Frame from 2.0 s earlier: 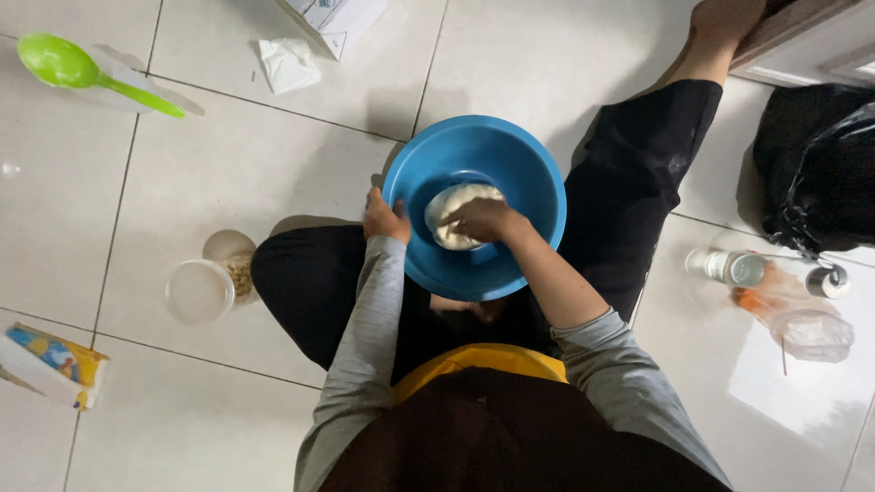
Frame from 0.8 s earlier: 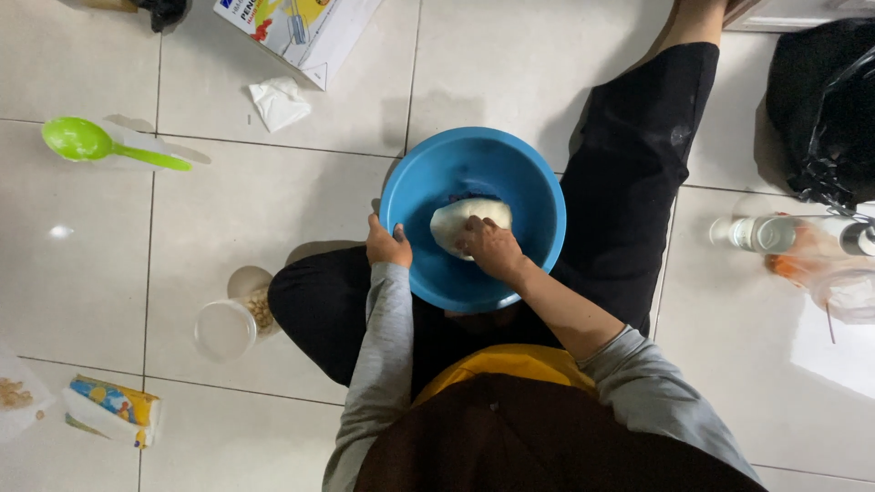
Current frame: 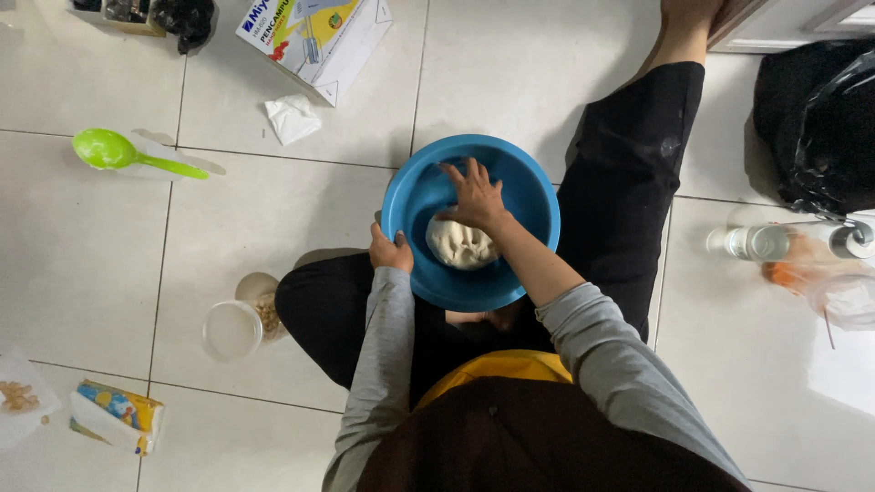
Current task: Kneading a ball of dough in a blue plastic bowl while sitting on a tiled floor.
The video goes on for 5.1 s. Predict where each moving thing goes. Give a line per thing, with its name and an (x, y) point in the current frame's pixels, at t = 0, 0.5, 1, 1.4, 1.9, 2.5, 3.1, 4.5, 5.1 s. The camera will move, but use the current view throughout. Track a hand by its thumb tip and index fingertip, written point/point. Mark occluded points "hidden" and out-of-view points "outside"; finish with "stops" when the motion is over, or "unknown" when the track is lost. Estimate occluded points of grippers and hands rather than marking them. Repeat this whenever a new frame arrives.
ball of white dough: (461, 239) (454, 263) (452, 225) (469, 256) (465, 238) (464, 250) (454, 235) (468, 228) (467, 241)
blue plastic bowl: (470, 223) (470, 231) (467, 224) (475, 241) (471, 225) (471, 225) (470, 222) (471, 211) (474, 215)
left hand: (398, 232)/(379, 225) (398, 239)/(375, 229) (393, 235)/(373, 224) (410, 211)/(390, 206) (399, 210)/(376, 204) (401, 205)/(378, 197) (398, 208)/(378, 199) (395, 196)/(377, 190) (401, 198)/(382, 193)
right hand: (433, 217)/(441, 168) (458, 280)/(456, 256) (466, 250)/(454, 233) (472, 283)/(471, 262) (463, 254)/(461, 242) (436, 251)/(447, 224) (464, 258)/(468, 231) (420, 232)/(428, 211) (470, 259)/(478, 264)

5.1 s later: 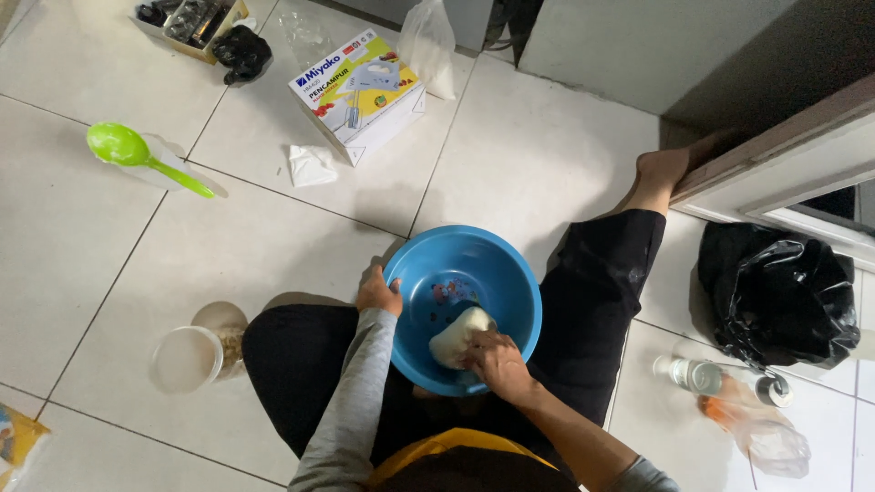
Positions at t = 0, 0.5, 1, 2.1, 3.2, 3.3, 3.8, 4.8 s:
ball of white dough: (461, 338) (448, 333) (452, 336) (455, 313) (453, 341) (453, 338) (471, 300) (448, 301)
right hand: (461, 356)/(466, 362) (434, 336)/(430, 309) (419, 327)/(431, 313) (460, 328)/(457, 320) (452, 362)/(445, 326) (443, 359)/(442, 317) (461, 292)/(475, 276) (423, 272)/(439, 264)

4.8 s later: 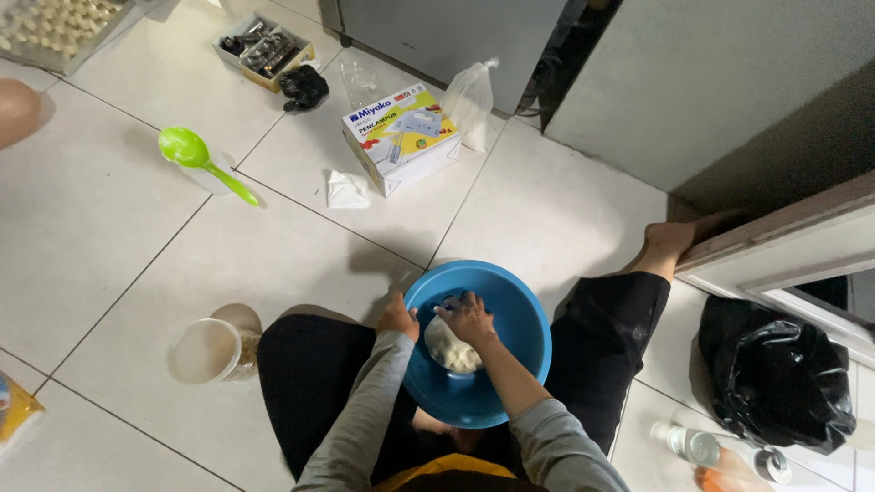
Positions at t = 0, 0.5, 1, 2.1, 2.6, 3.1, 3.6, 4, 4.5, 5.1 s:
ball of white dough: (454, 343) (454, 376) (468, 323) (449, 366) (466, 304) (458, 333) (448, 372) (457, 352) stops
left hand: (412, 308)/(400, 298) (413, 307)/(399, 295) (414, 307)/(400, 298) (430, 290)/(419, 270) (425, 289)/(415, 273) (422, 296)/(415, 287) (420, 298)/(414, 289) (425, 297)/(416, 287) (425, 296)/(417, 288) (426, 293)/(419, 278)
right hand: (435, 311)/(449, 306) (462, 393)/(454, 364) (459, 363)/(453, 340) (447, 377)/(451, 346) (468, 330)/(470, 303) (477, 309)/(482, 307) (430, 394)/(430, 383) (446, 326)/(469, 307) (444, 314)/(455, 307) (438, 319)/(447, 312)

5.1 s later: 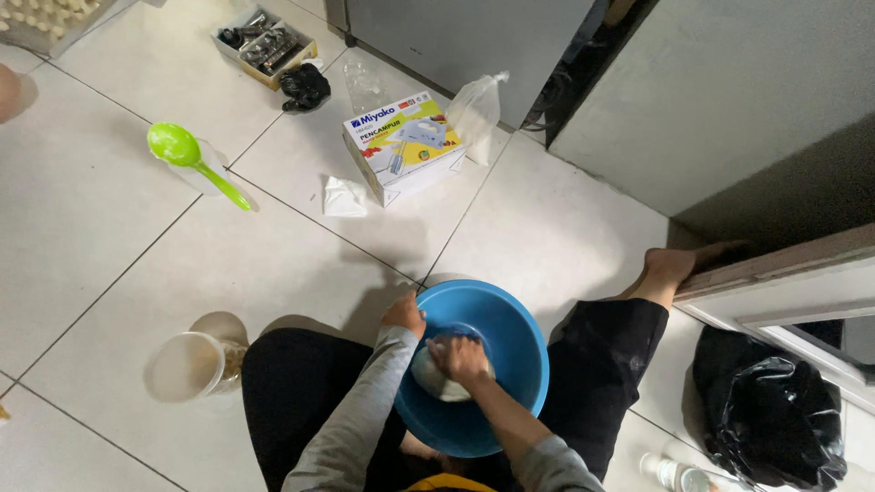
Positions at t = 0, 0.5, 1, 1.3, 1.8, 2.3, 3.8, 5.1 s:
ball of white dough: (448, 372) (447, 379) (451, 378) (448, 368) (451, 393) (454, 400) (460, 375) (441, 402)
left hand: (419, 312)/(412, 295) (418, 311)/(411, 295) (423, 314)/(413, 299) (421, 317)/(409, 302) (424, 318)/(412, 297) (418, 319)/(408, 303) (417, 320)/(403, 299) (417, 331)/(402, 320)
right hand: (430, 342)/(440, 335) (432, 370)/(430, 349) (429, 365)/(435, 347) (427, 337)/(443, 337) (429, 379)/(443, 361) (433, 416)/(445, 380) (491, 330)/(478, 353) (445, 400)/(453, 404)

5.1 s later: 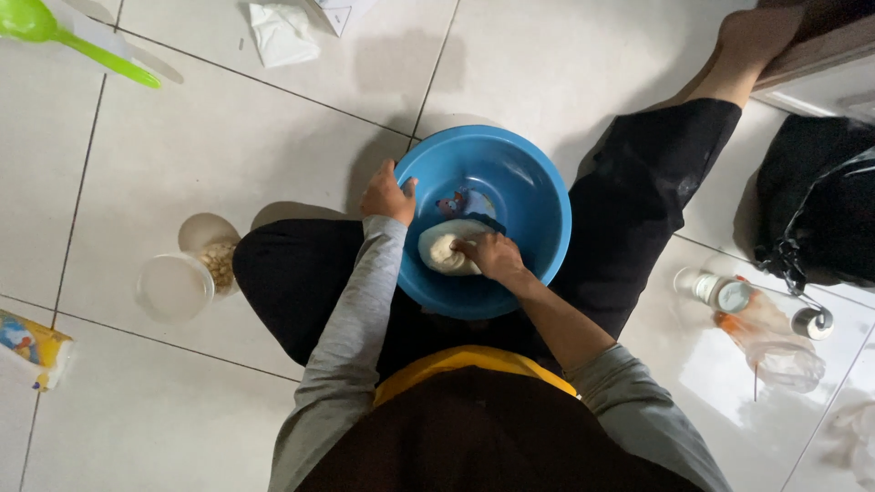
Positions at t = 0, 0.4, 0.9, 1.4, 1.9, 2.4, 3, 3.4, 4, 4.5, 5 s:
ball of white dough: (454, 247) (448, 233) (451, 227) (452, 233) (485, 260) (468, 246) (469, 221) (484, 222) (457, 215) (469, 216) (469, 218)
left hand: (413, 180)/(393, 169) (420, 188)/(395, 177) (415, 185)/(396, 171) (413, 182)/(396, 163) (402, 190)/(399, 170) (413, 191)/(397, 173) (406, 202)/(384, 188) (401, 206)/(377, 190) (396, 201)/(378, 188) (411, 179)/(393, 159) (407, 180)/(389, 162)
right hand: (458, 246)/(468, 245) (440, 198)/(468, 208) (474, 174)/(472, 200) (418, 212)/(430, 212) (482, 298)/(473, 261) (439, 251)/(458, 202) (455, 182)/(480, 183) (504, 179)/(502, 197) (456, 262)/(439, 251) (481, 271)/(467, 256) (526, 195)/(524, 177)

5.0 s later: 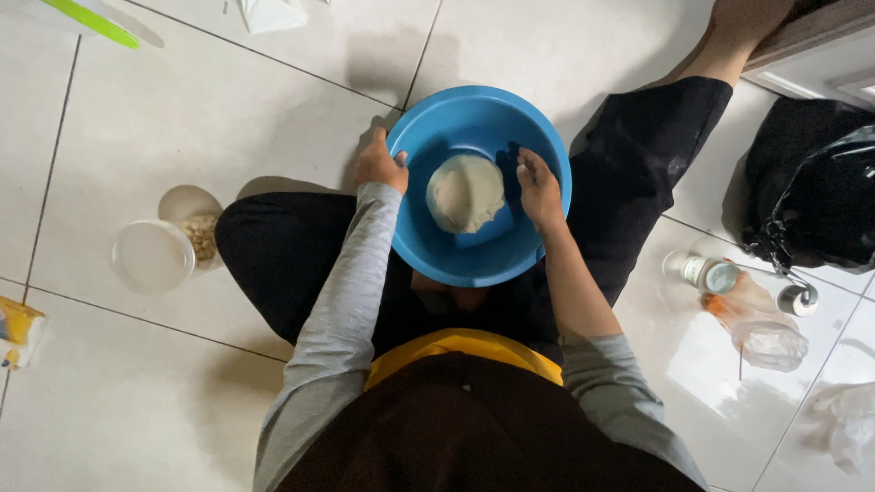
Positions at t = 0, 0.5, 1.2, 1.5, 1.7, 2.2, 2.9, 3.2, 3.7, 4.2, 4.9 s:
ball of white dough: (465, 193) (439, 226) (440, 215) (448, 197) (457, 196) (456, 190) (448, 181) (445, 198) (443, 207) (469, 237) (457, 214)
right hand: (524, 169)/(523, 150) (408, 192)/(421, 203) (422, 207)/(428, 186) (432, 156)/(444, 158) (472, 147)/(466, 157) (453, 213)/(474, 198) (432, 182)/(449, 161) (446, 217)/(448, 192) (409, 173)/(421, 169) (443, 245)/(467, 231) (422, 203)/(446, 209)

